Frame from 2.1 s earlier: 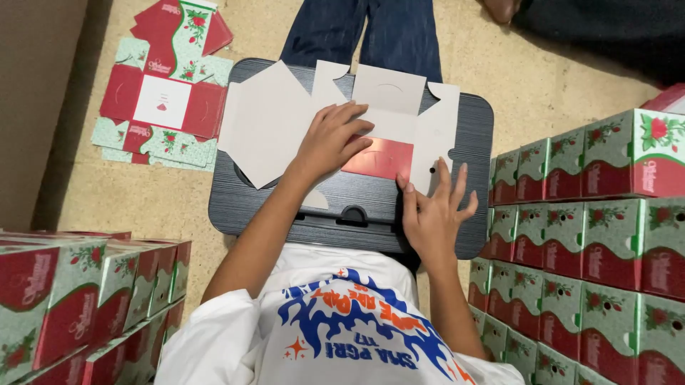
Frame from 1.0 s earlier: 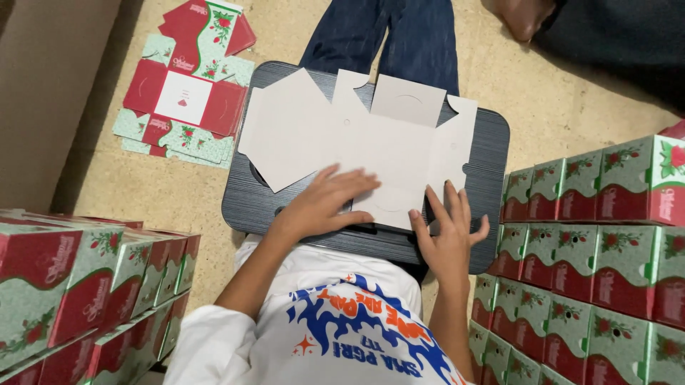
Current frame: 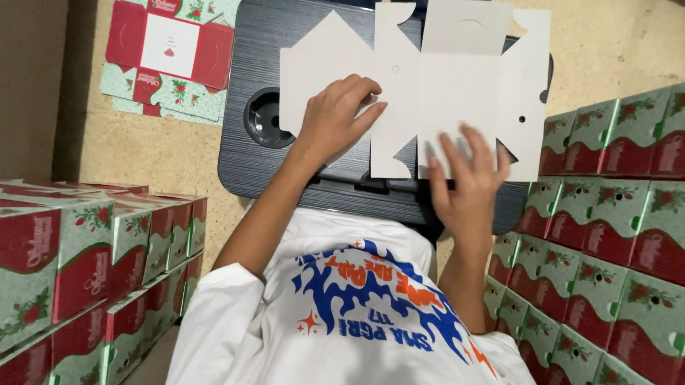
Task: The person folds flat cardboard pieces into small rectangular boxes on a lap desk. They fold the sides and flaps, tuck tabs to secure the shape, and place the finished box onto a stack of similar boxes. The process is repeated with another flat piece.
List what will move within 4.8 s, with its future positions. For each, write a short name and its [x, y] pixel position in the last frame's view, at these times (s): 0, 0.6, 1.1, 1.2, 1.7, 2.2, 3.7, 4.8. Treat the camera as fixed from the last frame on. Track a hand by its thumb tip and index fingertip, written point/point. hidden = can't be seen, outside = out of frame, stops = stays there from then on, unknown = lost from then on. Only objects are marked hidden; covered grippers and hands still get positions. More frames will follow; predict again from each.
left hand: [382, 108]/[379, 94] [382, 101]/[379, 103] [388, 117]/[382, 104] [387, 116]/[383, 102] [385, 111]/[385, 72] [343, 69]/[334, 55] [389, 125]/[399, 112] [387, 130]/[397, 107]
right hand: [432, 158]/[441, 137] [382, 188]/[382, 166] [418, 146]/[431, 169] [403, 147]/[410, 160] [363, 162]/[367, 140] [366, 163]/[368, 132] [364, 166]/[370, 139] [402, 142]/[395, 146]

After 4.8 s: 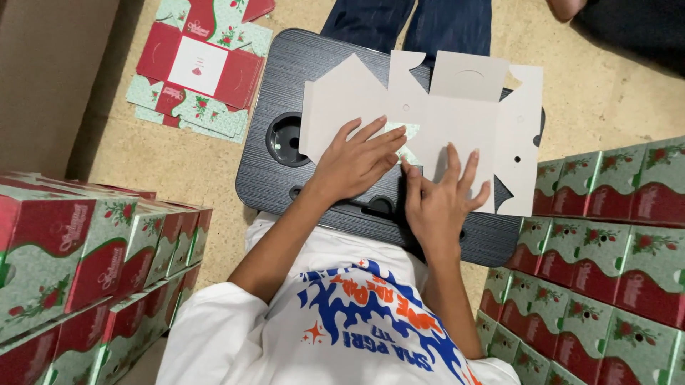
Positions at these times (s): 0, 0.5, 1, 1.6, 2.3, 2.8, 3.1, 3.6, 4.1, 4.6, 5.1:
red and green floral cardboard box: [426, 130] [426, 128] [419, 130] [419, 130] [420, 135] [430, 134] [430, 135] [427, 134] [436, 125] [436, 107] [437, 119]
left hand: [400, 159]/[408, 140] [398, 150]/[397, 103] [400, 170]/[391, 177] [402, 161]/[403, 133] [402, 157]/[393, 122] [404, 157]/[395, 124] [404, 156]/[394, 127] [356, 196]/[358, 155] [373, 134]/[355, 148] [389, 166]/[378, 159] [389, 165]/[383, 155]
right hand: [411, 171]/[403, 175] [454, 142]/[432, 134] [443, 83]/[431, 76] [443, 85]/[434, 74] [455, 83]/[438, 78] [398, 119]/[397, 95] [396, 118]/[389, 95] [386, 132]/[394, 89] [399, 143]/[406, 125] [417, 197]/[415, 177] [357, 224]/[354, 204]

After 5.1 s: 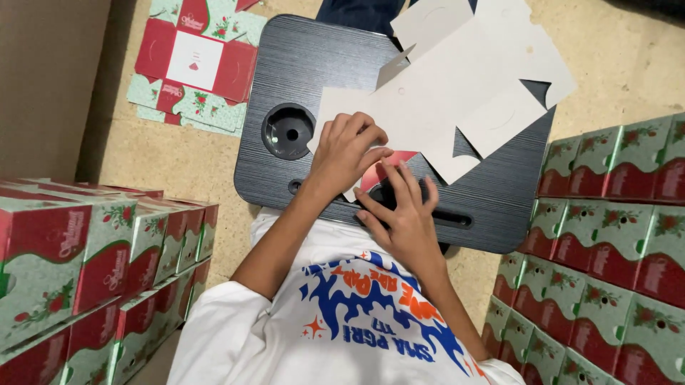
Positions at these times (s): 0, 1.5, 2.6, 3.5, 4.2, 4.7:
red and green floral cardboard box: [437, 102] [430, 93] [422, 87] [443, 77] stops
left hand: [388, 153]/[382, 143] [388, 148]/[383, 138] [355, 150]/[340, 122] [410, 179]/[409, 171] [396, 168]/[401, 138] [395, 178]/[404, 135]
right hand: [357, 215]/[354, 196] [417, 153]/[417, 166] [419, 168]/[407, 151] [408, 165]/[405, 141] [398, 168]/[399, 143] [398, 171]/[396, 148]

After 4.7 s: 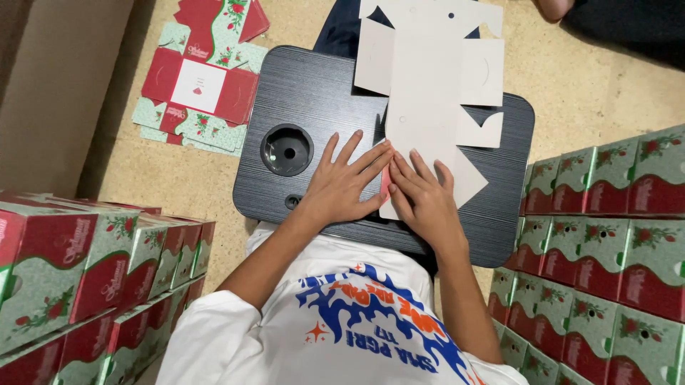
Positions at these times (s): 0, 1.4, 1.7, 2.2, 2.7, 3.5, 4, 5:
red and green floral cardboard box: [426, 105] [420, 116] [412, 109] [411, 103] [406, 91] [406, 92] [402, 93] [409, 151]
left hand: [386, 194]/[393, 153] [366, 193]/[369, 164] [382, 222]/[381, 205] [387, 206]/[390, 187] [387, 188]/[387, 169] [398, 258]/[393, 192] [397, 256]/[393, 198] [291, 199]/[319, 175]
right hand: [389, 187]/[387, 165] [390, 233]/[408, 190] [397, 220]/[403, 200] [397, 207]/[408, 175] [378, 216]/[388, 188] [393, 219]/[403, 189] [403, 222]/[407, 194] [407, 231]/[415, 212]

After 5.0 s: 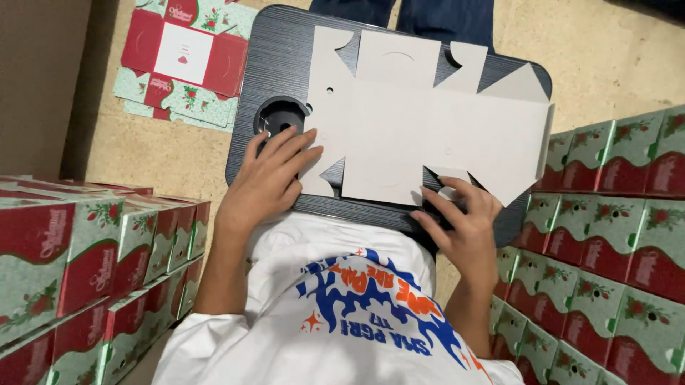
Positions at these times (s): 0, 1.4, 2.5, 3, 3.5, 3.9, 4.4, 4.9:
red and green floral cardboard box: [420, 126] [457, 123] [417, 100] [405, 106] [417, 127] [423, 132] [407, 151] [411, 90]
left hand: [291, 179]/[321, 152] [422, 152]/[446, 134] [425, 162]/[406, 125] [426, 174]/[411, 144] [412, 175]/[401, 217] [440, 191]/[440, 219] [409, 189]/[407, 205] [429, 227]/[453, 152]
right hand: [415, 212]/[424, 193] [488, 129]/[521, 120] [602, 199]/[529, 169] [462, 193]/[470, 210] [470, 189]/[465, 209] [469, 181]/[460, 200] [420, 215]/[526, 146] [531, 189]/[492, 136]

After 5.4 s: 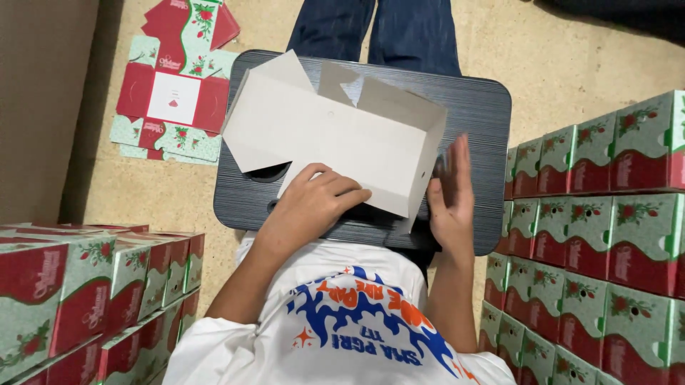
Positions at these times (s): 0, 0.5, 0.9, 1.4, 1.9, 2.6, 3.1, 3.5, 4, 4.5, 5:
red and green floral cardboard box: [342, 137] [344, 135] [350, 133] [345, 134] [348, 117] [427, 144] [385, 150] [382, 146] [394, 158] [394, 156] [391, 147]
left hand: [354, 200]/[365, 196] [360, 179]/[363, 169] [377, 177]/[379, 166] [379, 181]/[379, 172] [417, 163]/[422, 162] [378, 216]/[395, 182] [371, 200]/[372, 182] [361, 221]/[352, 187] [378, 229]/[368, 191] [382, 235]/[374, 191] [376, 205]/[374, 167]
right hand: [432, 180]/[460, 138] [416, 224]/[415, 211] [415, 172]/[435, 166] [402, 182]/[411, 174] [404, 184]/[402, 177] [390, 181]/[406, 155] [394, 283]/[404, 173] [437, 244]/[419, 204] [421, 224]/[430, 227] [414, 220]/[426, 215] [409, 207]/[432, 203]

